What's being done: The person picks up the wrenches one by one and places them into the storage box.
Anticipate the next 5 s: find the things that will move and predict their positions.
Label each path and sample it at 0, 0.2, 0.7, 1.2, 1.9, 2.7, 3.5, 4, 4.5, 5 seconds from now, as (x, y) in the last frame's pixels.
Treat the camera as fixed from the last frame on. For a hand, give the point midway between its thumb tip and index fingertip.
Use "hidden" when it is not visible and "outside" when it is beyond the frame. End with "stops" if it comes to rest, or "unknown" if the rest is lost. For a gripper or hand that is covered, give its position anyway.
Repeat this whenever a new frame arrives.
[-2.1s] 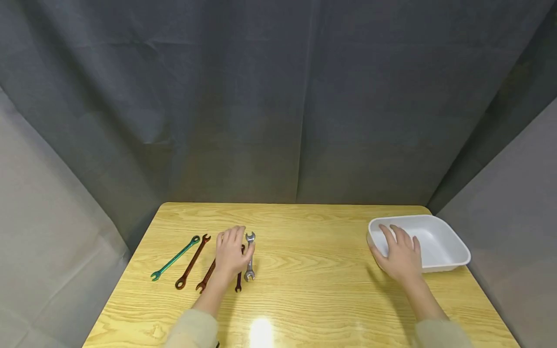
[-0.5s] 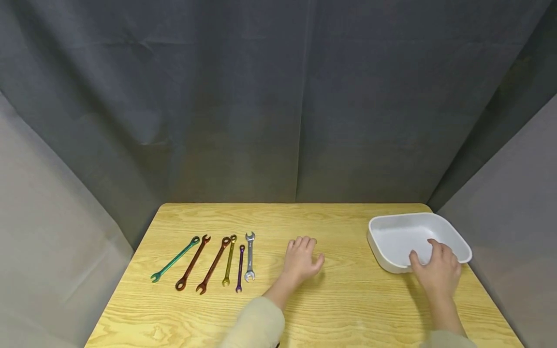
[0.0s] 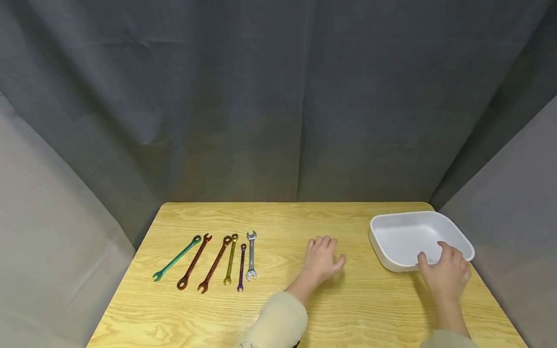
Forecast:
white plastic storage box: (421, 240) (421, 240) (421, 240) (421, 240) (421, 240) (421, 240) (415, 242) (407, 243) (402, 243) (400, 244)
left hand: (346, 246) (354, 246) (368, 247) (383, 252) (394, 261) unknown
right hand: (434, 247) (438, 249) (443, 252) (448, 255) (452, 255) (451, 259) (441, 262) (433, 264) (426, 266) (425, 267)

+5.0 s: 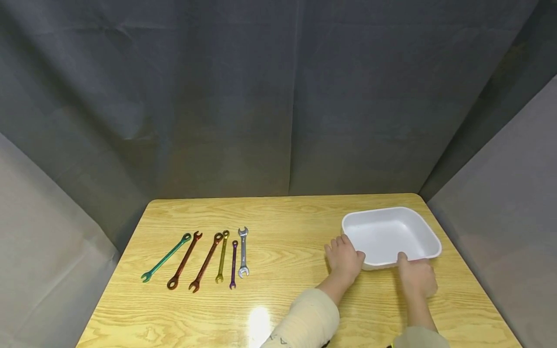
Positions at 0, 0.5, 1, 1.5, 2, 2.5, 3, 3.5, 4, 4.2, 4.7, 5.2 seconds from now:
white plastic storage box: (391, 237) (385, 236) (379, 238) (374, 239) (369, 240) (366, 241) (363, 242) (360, 243) (358, 244) (357, 244) (354, 244) (351, 245)
left hand: (356, 243) (351, 245) (346, 245) (339, 245) (335, 246) (332, 246) (329, 246) (326, 247) (322, 245) (322, 245) (319, 246) (317, 246)
right hand: (415, 259) (413, 257) (411, 257) (403, 259) (398, 260) (395, 260) (390, 263) (398, 262) (406, 251) (405, 249) (400, 246) (398, 244)

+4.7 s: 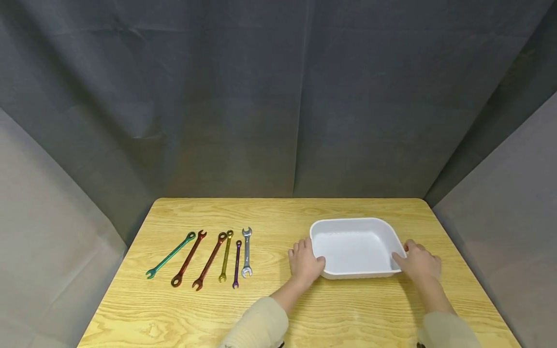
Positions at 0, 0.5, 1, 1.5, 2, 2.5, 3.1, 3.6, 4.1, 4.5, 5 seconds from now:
white plastic storage box: (358, 247) (354, 248) (349, 249) (344, 250) (337, 252) (330, 252) (321, 252) (314, 252) (310, 254) stops
left hand: (322, 248) (320, 248) (315, 248) (309, 249) (303, 248) (296, 248) (288, 248) (282, 248) (278, 249) stops
right hand: (404, 251) (402, 249) (399, 249) (393, 250) (387, 252) (379, 253) (371, 254) (366, 254) (362, 256) stops

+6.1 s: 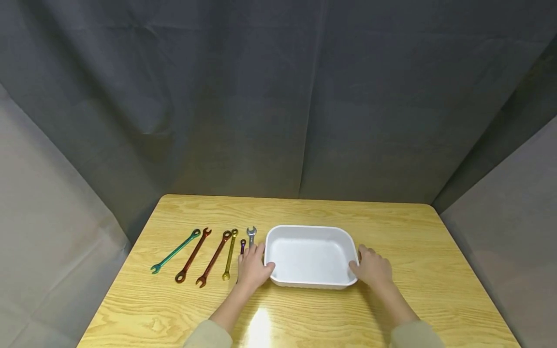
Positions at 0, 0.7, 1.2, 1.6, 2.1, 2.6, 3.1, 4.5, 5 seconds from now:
left hand: (277, 251) (278, 251) (277, 252) (274, 250) (264, 244) stops

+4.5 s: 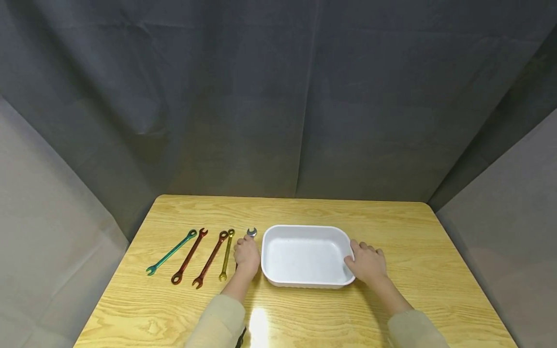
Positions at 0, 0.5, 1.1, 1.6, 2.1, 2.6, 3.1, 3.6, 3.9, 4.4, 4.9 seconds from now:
silver open-ended wrench: (246, 251) (246, 252) (244, 252) (242, 246) (242, 242) (248, 240) (259, 240) (272, 241) (280, 244) (291, 251) (299, 261)
left hand: (258, 243) (258, 243) (256, 243) (257, 239) (258, 235) (263, 233) (275, 231) (288, 235) (297, 238) (307, 246) (315, 258)

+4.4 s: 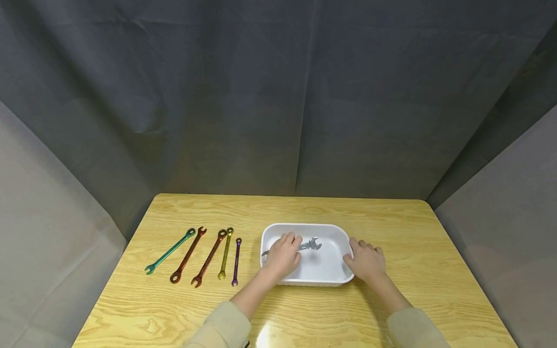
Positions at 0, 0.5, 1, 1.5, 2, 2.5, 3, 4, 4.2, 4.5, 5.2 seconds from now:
silver open-ended wrench: (290, 249) (298, 260) (299, 266) (300, 272) (301, 274) stops
left hand: (306, 244) (313, 256) (313, 266) (312, 272) (313, 274) (311, 274) (313, 274) (312, 268) (310, 262) (306, 253) (293, 239)

